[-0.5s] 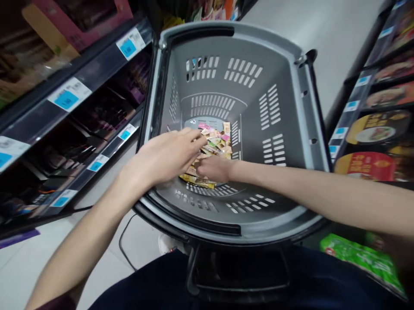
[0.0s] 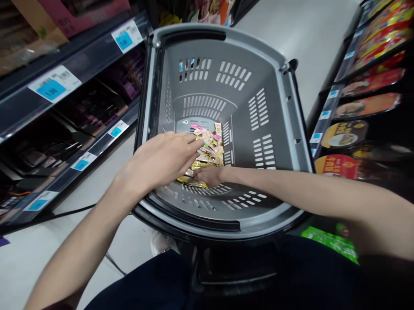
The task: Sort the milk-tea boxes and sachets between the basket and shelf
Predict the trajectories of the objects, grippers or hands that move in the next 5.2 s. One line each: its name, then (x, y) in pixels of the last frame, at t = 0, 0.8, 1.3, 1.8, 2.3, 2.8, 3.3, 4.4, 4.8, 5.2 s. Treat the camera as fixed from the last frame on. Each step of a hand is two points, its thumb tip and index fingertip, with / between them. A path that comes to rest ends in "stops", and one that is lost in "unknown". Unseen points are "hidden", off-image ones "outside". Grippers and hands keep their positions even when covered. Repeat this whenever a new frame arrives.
beige milk-tea sachet: hidden (199, 124) (188, 92) (186, 98) (188, 107) (190, 120) (199, 108) (193, 106) (204, 95) (198, 88)
left hand: (195, 153)/(199, 147) (202, 137)/(201, 108) (203, 121)/(194, 107) (196, 112)/(186, 113) (196, 117)/(187, 118) (191, 116)/(187, 124) (202, 141)/(193, 112) (197, 132)/(177, 103) (202, 144)/(188, 110) (194, 142)/(184, 109)

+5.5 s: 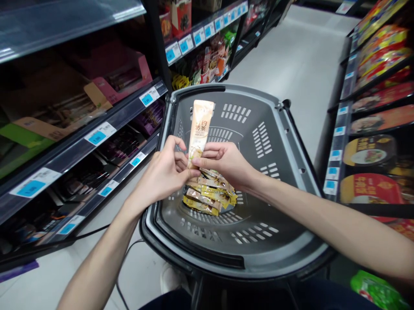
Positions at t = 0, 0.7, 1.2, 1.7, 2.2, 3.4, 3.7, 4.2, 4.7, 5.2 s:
beige milk-tea sachet: (200, 133) (206, 128) (204, 133) (213, 137) (212, 130) (209, 140) (212, 142) (217, 143) (220, 146) (219, 146)
left hand: (200, 172)/(187, 152) (200, 167)/(187, 152) (196, 170)/(186, 157) (201, 175)/(188, 167) (194, 165)/(194, 158) (185, 148)/(178, 144) (186, 150)/(180, 145) (184, 153)/(180, 142) (185, 154)/(190, 149) (183, 155)/(185, 150)
right hand: (194, 165)/(192, 156) (199, 156)/(196, 148) (197, 167)/(197, 153) (197, 155)/(199, 149) (198, 159)/(205, 145) (201, 148)/(202, 147) (198, 151)/(199, 148) (198, 150)/(199, 148) (202, 148)/(200, 148) (202, 147)/(203, 146)

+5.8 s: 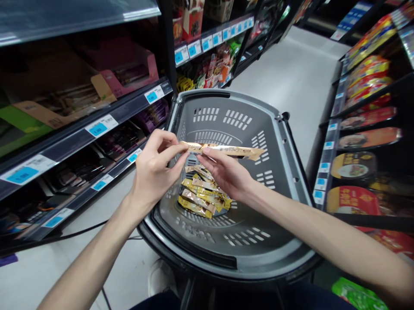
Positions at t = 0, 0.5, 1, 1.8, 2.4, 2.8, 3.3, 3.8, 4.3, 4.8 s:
left hand: (186, 152)/(189, 148) (188, 152)/(188, 149) (192, 154)/(195, 150) (190, 156)/(193, 157) (187, 154)/(185, 159) (188, 153)/(184, 158) (187, 154)/(184, 158) (186, 154)/(183, 156) (186, 153)/(183, 156) (195, 164)/(200, 159)
right hand: (204, 149)/(205, 147) (204, 148)/(203, 148) (204, 148)/(201, 149) (200, 158)/(205, 145) (197, 160)/(196, 150) (197, 161)/(197, 151) (196, 160)/(195, 151) (195, 159)/(194, 150) (196, 159)/(195, 151) (199, 153)/(201, 145)

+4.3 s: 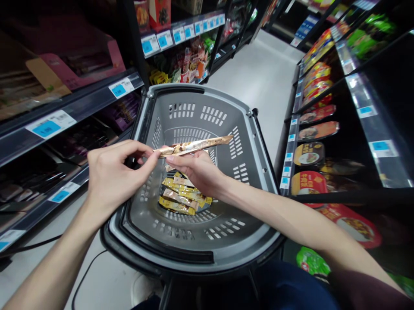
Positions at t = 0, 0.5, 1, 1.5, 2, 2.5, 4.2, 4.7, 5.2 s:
beige milk-tea sachet: (195, 146) (200, 145) (200, 145) outside outside hidden hidden hidden hidden
left hand: (158, 153)/(154, 156) (167, 164)/(173, 158) (152, 161)/(166, 158) outside outside (11, 110)/(12, 109) (177, 180)/(180, 172) (178, 183)/(178, 176) (177, 184)/(179, 177)
right hand: (166, 159)/(166, 150) (171, 152)/(174, 144) (165, 152)/(162, 143) (168, 165)/(159, 159) (169, 162)/(159, 157) (169, 157)/(165, 151) unknown

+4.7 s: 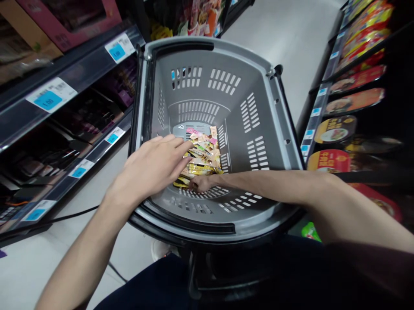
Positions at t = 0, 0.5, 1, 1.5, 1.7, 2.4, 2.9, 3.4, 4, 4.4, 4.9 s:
yellow milk-tea sachet: hidden hidden (216, 153) (219, 138) (207, 137) (173, 132) (179, 141) (173, 133) (175, 139) (175, 139) (174, 136)
yellow milk-tea sachet: hidden hidden (206, 141) (189, 125) (202, 117) (201, 146) (201, 150) (194, 150) (192, 155) (194, 156) (196, 162)
left hand: (191, 158)/(190, 152) (189, 159)/(190, 153) (195, 161)/(193, 142) (181, 146)/(193, 135) (175, 136)/(184, 129) (167, 121)/(151, 102) (189, 145)/(171, 124) (178, 121)/(173, 124) (173, 119)/(175, 128) (173, 122)/(175, 126) (170, 117)/(169, 116)

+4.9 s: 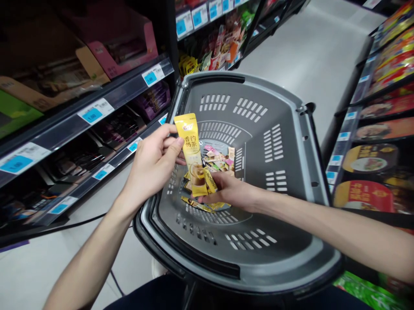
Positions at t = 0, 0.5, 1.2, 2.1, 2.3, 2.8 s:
yellow milk-tea sachet: (192, 154) (192, 153) (181, 143) (211, 158) (208, 160) (221, 146)
yellow milk-tea sachet: (210, 181) (214, 183) (215, 159) (219, 162) (224, 158) (239, 147)
left hand: (192, 139)/(190, 136) (191, 139)/(187, 131) (185, 141)/(183, 120) (198, 164)/(216, 149) (199, 164)/(211, 143) (196, 164)/(205, 153)
right hand: (198, 207)/(194, 190) (209, 194)/(195, 185) (200, 178)/(205, 171) (201, 174)/(210, 175) (204, 168)/(213, 169) (219, 149)/(232, 158)

